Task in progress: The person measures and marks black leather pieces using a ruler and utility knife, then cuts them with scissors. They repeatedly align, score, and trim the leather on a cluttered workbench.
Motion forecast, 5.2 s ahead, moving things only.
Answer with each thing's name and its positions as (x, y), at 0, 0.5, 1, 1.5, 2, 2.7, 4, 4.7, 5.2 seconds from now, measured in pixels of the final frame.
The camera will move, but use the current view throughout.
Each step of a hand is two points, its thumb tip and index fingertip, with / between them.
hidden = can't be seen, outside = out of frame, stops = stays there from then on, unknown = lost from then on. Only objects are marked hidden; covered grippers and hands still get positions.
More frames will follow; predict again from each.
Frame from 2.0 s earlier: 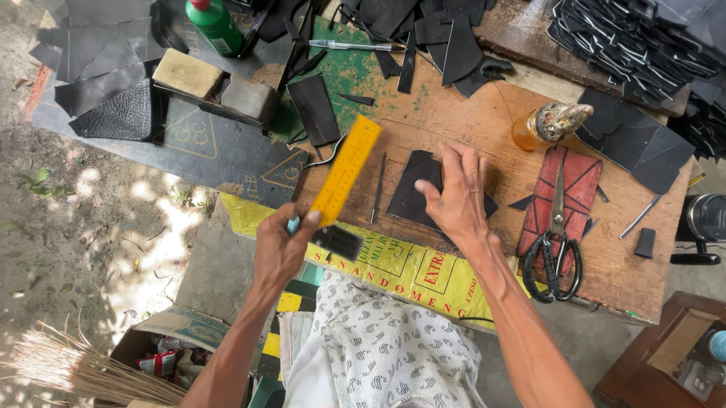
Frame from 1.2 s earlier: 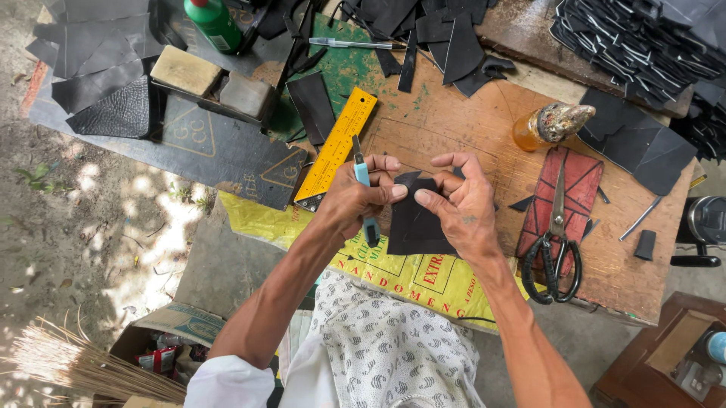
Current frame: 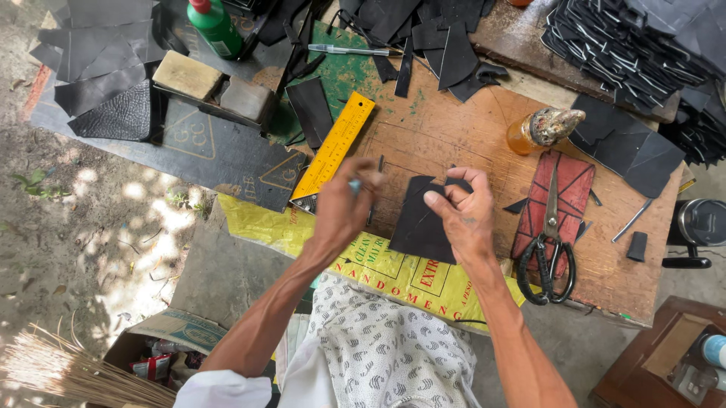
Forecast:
yellow try square ruler: (332, 153) (359, 183) (389, 215) (401, 219) (400, 218) (400, 217) (398, 216) (403, 212) (403, 213)
light blue utility knife: (355, 187) (297, 207) (335, 242) (353, 252) (352, 256) (351, 256) (327, 181) (392, 188) (395, 185)
black leather piece: (422, 221) (418, 201) (420, 206) (423, 216) (424, 220) (423, 220) (417, 218) stops
left hand: (383, 184)/(371, 168) (339, 207)/(315, 180) (366, 240)/(367, 236) (384, 247)/(380, 256) (384, 249)/(381, 258) (385, 250)/(382, 259) (340, 183)/(323, 154) (396, 194)/(397, 187) (397, 187)/(396, 188)
right hand: (429, 197)/(451, 172) (414, 241)/(432, 195) (425, 224)/(440, 182) (430, 235)/(418, 185) (432, 240)/(417, 186) (433, 242)/(418, 188) (399, 239)/(413, 187) (407, 239)/(410, 176) (402, 240)/(410, 179)

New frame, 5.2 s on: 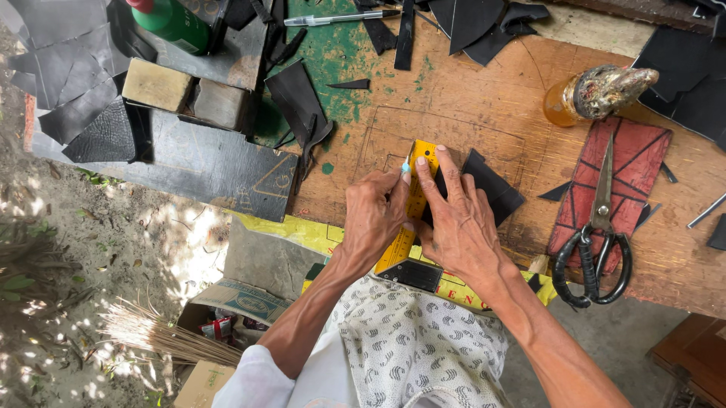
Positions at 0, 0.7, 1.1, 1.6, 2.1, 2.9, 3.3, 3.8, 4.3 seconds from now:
light blue utility knife: (405, 170) (403, 184) (397, 203) (393, 219) (382, 253) (406, 172) (407, 175) (400, 199) (398, 211)
black leather piece: (434, 198) (438, 190) stops
left hand: (407, 174)/(407, 173) (404, 194)/(399, 203) (398, 212)/(395, 212) (393, 231)/(391, 231) (382, 267)/(381, 267) (407, 179)/(402, 189) (408, 185)/(403, 194) (401, 208)/(399, 211) (396, 225)/(395, 222)

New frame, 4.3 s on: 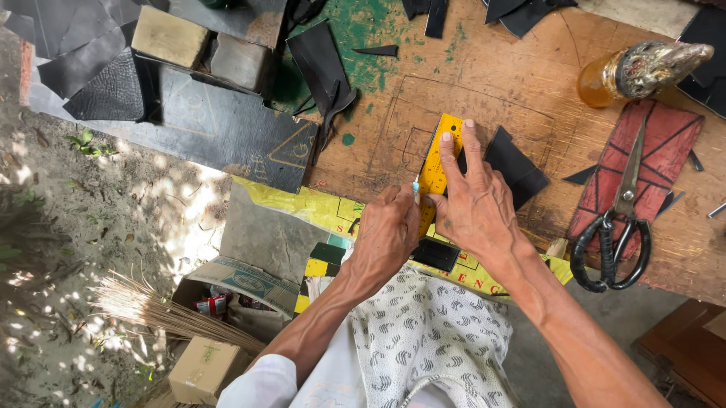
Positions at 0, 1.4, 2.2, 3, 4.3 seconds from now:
yellow try square ruler: (433, 179) (333, 94) (330, 105) stops
light blue utility knife: (415, 188) (331, 110) (326, 119) stops
black-handled scissors: (622, 206) (622, 206) (622, 206) (593, 266) (491, 224)
black leather piece: (459, 164) (447, 165) (471, 147) (470, 109) (470, 119)
left hand: (413, 203)/(412, 200) (334, 124)/(328, 109) (489, 199)/(481, 162) (486, 173)/(482, 126) (493, 184)/(486, 133)
right hand: (438, 204)/(451, 139) (450, 187)/(483, 132) (487, 209)/(495, 187) (537, 307)/(546, 283) (460, 253)/(468, 254)

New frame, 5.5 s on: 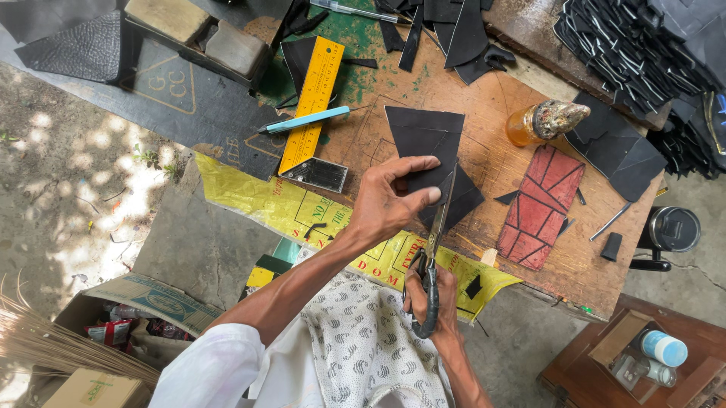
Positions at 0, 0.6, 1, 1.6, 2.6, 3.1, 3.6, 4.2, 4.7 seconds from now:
black leather piece: (427, 144) (428, 172) (427, 172) (422, 179) (421, 182) (420, 186) (416, 181) stops
left hand: (435, 193)/(435, 162) (436, 219)/(438, 175) (434, 218)/(437, 178) (432, 218)/(434, 178) (433, 211)/(435, 180) (433, 216)/(433, 178) (429, 204)/(428, 173) stops
right hand: (411, 271)/(408, 282) (414, 274)/(414, 276) (414, 277)/(413, 280) (412, 274)/(410, 274) (410, 274)/(409, 276) (411, 281)/(411, 281) (396, 282)/(406, 278) (399, 275)/(405, 278) (405, 272)/(405, 283)

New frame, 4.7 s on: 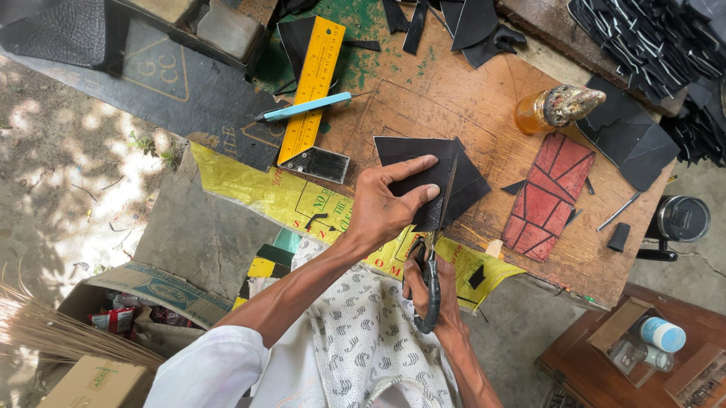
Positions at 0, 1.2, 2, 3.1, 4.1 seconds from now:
black-handled scissors: (430, 240) (425, 245) (428, 249) (407, 233) (542, 219)
black leather piece: (419, 168) (420, 171) (412, 193) (383, 180) (379, 119)
left hand: (434, 191)/(432, 157) (433, 196)/(432, 165) (427, 216)/(428, 185) (400, 196)/(396, 164) (379, 123)/(386, 85)
right hand: (410, 261)/(410, 272) (406, 270)/(403, 275) (405, 268)/(406, 271) (393, 252)/(391, 257) (511, 235)/(544, 237)

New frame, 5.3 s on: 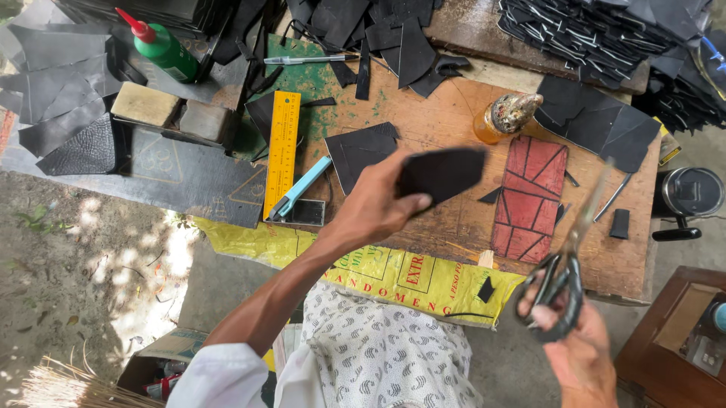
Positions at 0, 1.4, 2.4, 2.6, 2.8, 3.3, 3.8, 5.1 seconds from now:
black-handled scissors: (569, 252) (450, 272) (437, 264) (437, 263) (437, 264) (443, 264) (459, 268) (542, 225)
black leather piece: (360, 153) (360, 153) (360, 153) (360, 153) (360, 153) (360, 153) (360, 153) (415, 191)
black leather piece: (440, 176) (414, 163) (410, 160) (410, 160) (410, 161) (425, 187) (445, 213) (368, 181)
left hand: (424, 206)/(429, 170) (429, 208)/(413, 165) (426, 206)/(411, 164) (426, 206)/(412, 165) (424, 202)/(411, 164) (434, 229)/(426, 191) (446, 258)/(445, 220) (361, 178)/(356, 155)
right hand: (541, 314)/(543, 277) (416, 309)/(427, 301) (417, 291)/(421, 294) (419, 293)/(421, 300) (419, 293)/(421, 302) (425, 293)/(425, 298) (436, 275)/(435, 291) (419, 233)/(424, 172)

